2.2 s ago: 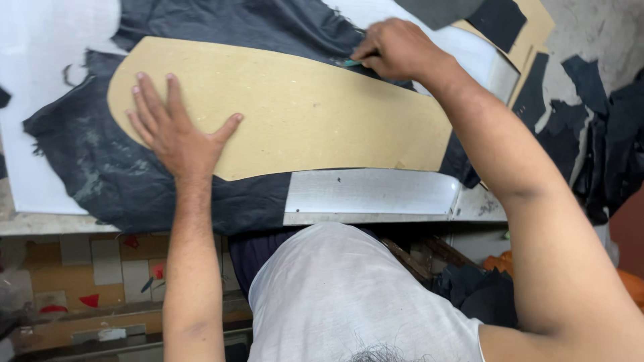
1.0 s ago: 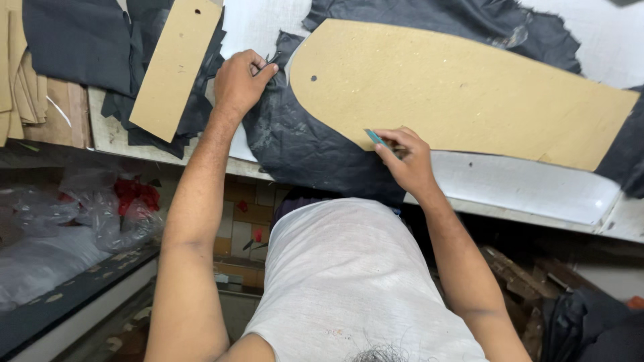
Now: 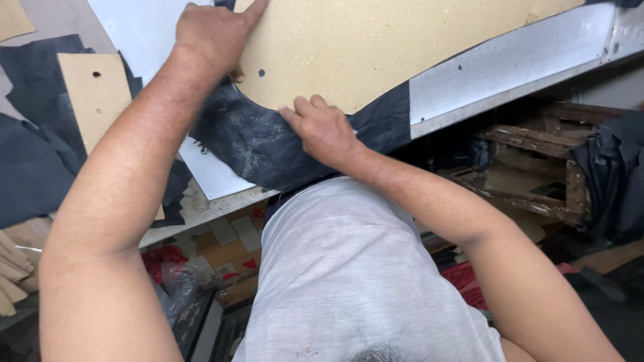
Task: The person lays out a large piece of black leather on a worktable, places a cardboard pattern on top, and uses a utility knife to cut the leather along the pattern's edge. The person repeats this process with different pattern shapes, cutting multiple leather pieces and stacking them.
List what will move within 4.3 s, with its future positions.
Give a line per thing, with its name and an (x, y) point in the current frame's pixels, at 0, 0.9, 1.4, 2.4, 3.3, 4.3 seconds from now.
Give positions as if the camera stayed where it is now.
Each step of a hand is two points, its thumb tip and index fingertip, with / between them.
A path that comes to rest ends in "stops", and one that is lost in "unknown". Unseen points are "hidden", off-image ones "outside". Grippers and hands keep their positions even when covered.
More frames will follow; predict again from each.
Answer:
teal utility knife: (321, 92) (413, 96) (565, 19) outside outside outside
large cardboard sleeve pattern: (382, 40) (374, 39) (434, 1) (425, 6) outside (413, 16)
left hand: (238, 77)/outside (327, 75)/(336, 24) (334, 77)/(349, 12) (579, 19)/outside (582, 23)/outside (589, 22)/outside
right hand: (306, 121)/(283, 105) (366, 119)/(354, 112) (498, 40)/(483, 41) outside outside outside

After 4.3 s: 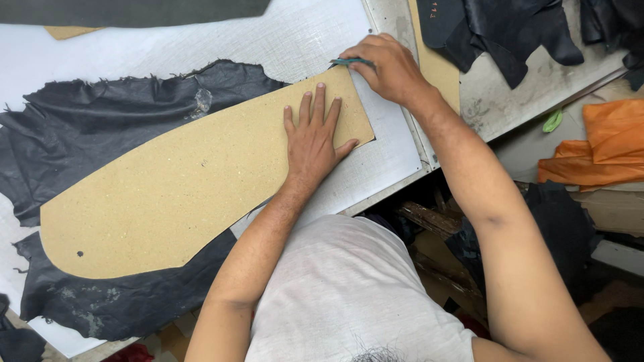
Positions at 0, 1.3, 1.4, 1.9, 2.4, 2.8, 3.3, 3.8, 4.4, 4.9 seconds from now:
teal utility knife: (352, 62) (375, 113) (376, 117) (375, 119) (235, 128) (363, 78) (365, 63) (390, 75) stops
large cardboard sleeve pattern: (206, 181) (211, 187) (213, 186) (215, 188) (217, 194) (213, 196) (219, 196) (232, 176) (263, 158) outside
left hand: (357, 145)/(339, 99) (350, 171)/(330, 128) (352, 176)/(332, 131) (353, 179)/(334, 132) (350, 170)/(329, 138) (349, 174)/(331, 136) (279, 110)/(269, 98) (295, 178)/(286, 161) (83, 231)/(93, 222) outside
right hand: (355, 69)/(347, 57) (358, 123)/(364, 101) (359, 124)/(363, 102) (360, 126)/(365, 103) (253, 123)/(237, 117) (374, 69)/(361, 72) (347, 77)/(350, 69) (368, 126)/(374, 102) (374, 131)/(378, 114) (388, 96)/(401, 80)

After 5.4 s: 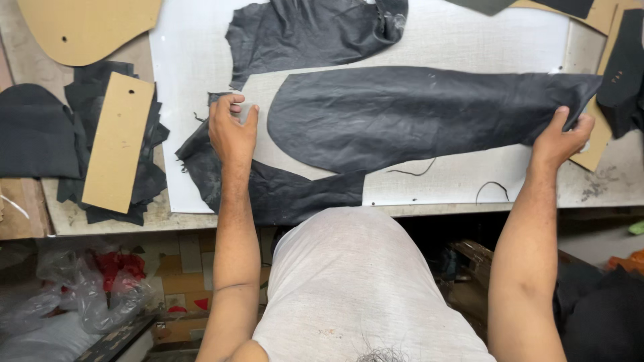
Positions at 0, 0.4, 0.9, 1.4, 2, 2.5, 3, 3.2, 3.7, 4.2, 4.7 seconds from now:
black leather sleeve panel: (418, 116) (417, 98) (380, 99) (370, 100) (365, 104) (371, 68) stops
leather sleeve panel with grey-green back: (483, 5) hidden hidden hidden hidden hidden (545, 71) (412, 110) (366, 129) (402, 137) (407, 81)
curved scuffed black leather offcut: (272, 196) (269, 163) stops
left hand: (258, 108)/(241, 100) (272, 87)/(265, 91) (281, 94)/(254, 70) (399, 161)/(401, 110) (255, 105)/(232, 75) (235, 106)/(230, 88) (288, 87)/(297, 69) (286, 90)/(276, 71) (229, 147)/(238, 124) (256, 148)/(253, 141) (217, 89)/(218, 80)
right hand: (553, 113)/(563, 113) (528, 116)/(557, 104) (512, 118)/(527, 105) (523, 115)/(531, 103) (479, 28)/(494, 12) unknown

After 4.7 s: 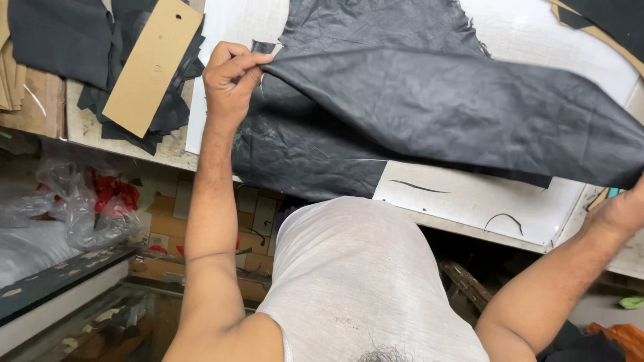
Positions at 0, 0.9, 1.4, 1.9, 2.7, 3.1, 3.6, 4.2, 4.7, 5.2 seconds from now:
black leather sleeve panel: (327, 131) (327, 131) (408, 44) hidden hidden hidden hidden hidden hidden hidden
leather sleeve panel with grey-green back: (443, 111) (405, 104) (406, 100) (401, 94) (467, 108) (472, 114) (313, 95) outside outside outside
curved scuffed black leather offcut: (282, 161) (282, 161) (282, 161) (282, 161) (282, 161) (282, 161) (282, 161) (282, 161) (237, 148) (341, 97)
left hand: (262, 68)/(267, 59) (251, 87)/(248, 69) (274, 110)/(278, 101) (270, 51)/(252, 45) (416, 89)/(413, 32) (416, 111)/(403, 102) (306, 67)/(305, 29) outside (191, 91)/(177, 84) (362, 8)/outside
right hand: outside/(631, 143) (567, 155)/(567, 153) (565, 153)/(561, 170) (556, 140)/(547, 141) (512, 144)/(525, 135) (519, 134)/(536, 127) (526, 151)/(528, 142) (490, 163)/(498, 157) (322, 186)/(326, 171) (359, 174)/(366, 168)

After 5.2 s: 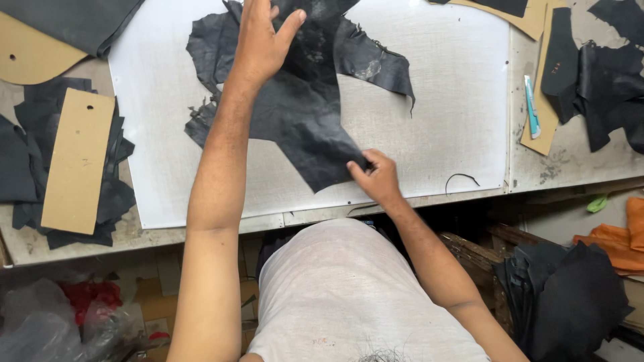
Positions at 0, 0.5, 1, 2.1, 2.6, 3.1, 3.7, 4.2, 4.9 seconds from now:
long ragged black leather offcut: (367, 58) (367, 58) (367, 58) (422, 15) (565, 88) hidden hidden hidden hidden
curved scuffed black leather offcut: (302, 101) (305, 105) (307, 81) (464, 66) (591, 91) hidden hidden hidden hidden
bunch of black leather scraps: (612, 96) (612, 96) (612, 96) (612, 96) (612, 96) (612, 96) outside outside outside
left hand: (294, 14)/outside (224, 134)/(211, 121) (302, 131)/(310, 99) (362, 60)/(369, 54) (395, 113)/(405, 95) (401, 119)/(406, 99) stops
right hand: (349, 163)/(354, 155) (373, 158)/(379, 154) (341, 141)/(340, 106) (418, 55)/(405, 54) (590, 88)/(574, 77) outside outside outside outside

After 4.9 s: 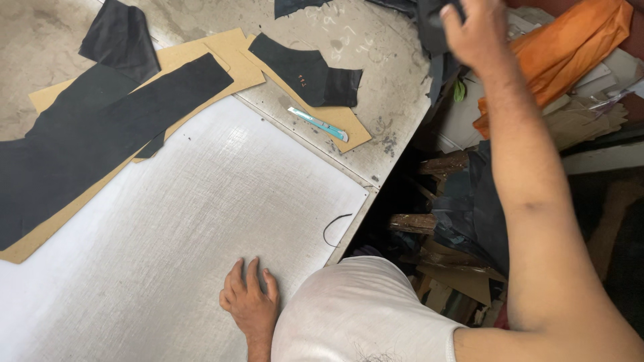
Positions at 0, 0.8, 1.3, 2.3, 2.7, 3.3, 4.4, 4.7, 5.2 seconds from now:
curved scuffed black leather offcut: hidden hidden hidden hidden hidden hidden (262, 257) (259, 272) (224, 279)
bunch of black leather scraps: (441, 30) (395, 71) stops
flat dark leather scrap: (299, 6) (299, 6) outside hidden hidden hidden hidden hidden hidden
left hand: (264, 273)/(253, 262) (257, 275)/(247, 262) (251, 274)/(240, 265) (270, 283)/(257, 273) (283, 281)/(273, 271) (280, 280)/(267, 266) (237, 272)/(228, 269) (224, 305)/(217, 294) (163, 311)/(103, 336)
right hand: (446, 9)/(451, 10) (335, 48)/(332, 29) outside (331, 156)/(329, 137) (319, 233)/(317, 201) (346, 171)/(341, 157) (298, 240)/(283, 232) (278, 227)/(273, 213) (293, 223)/(288, 210)

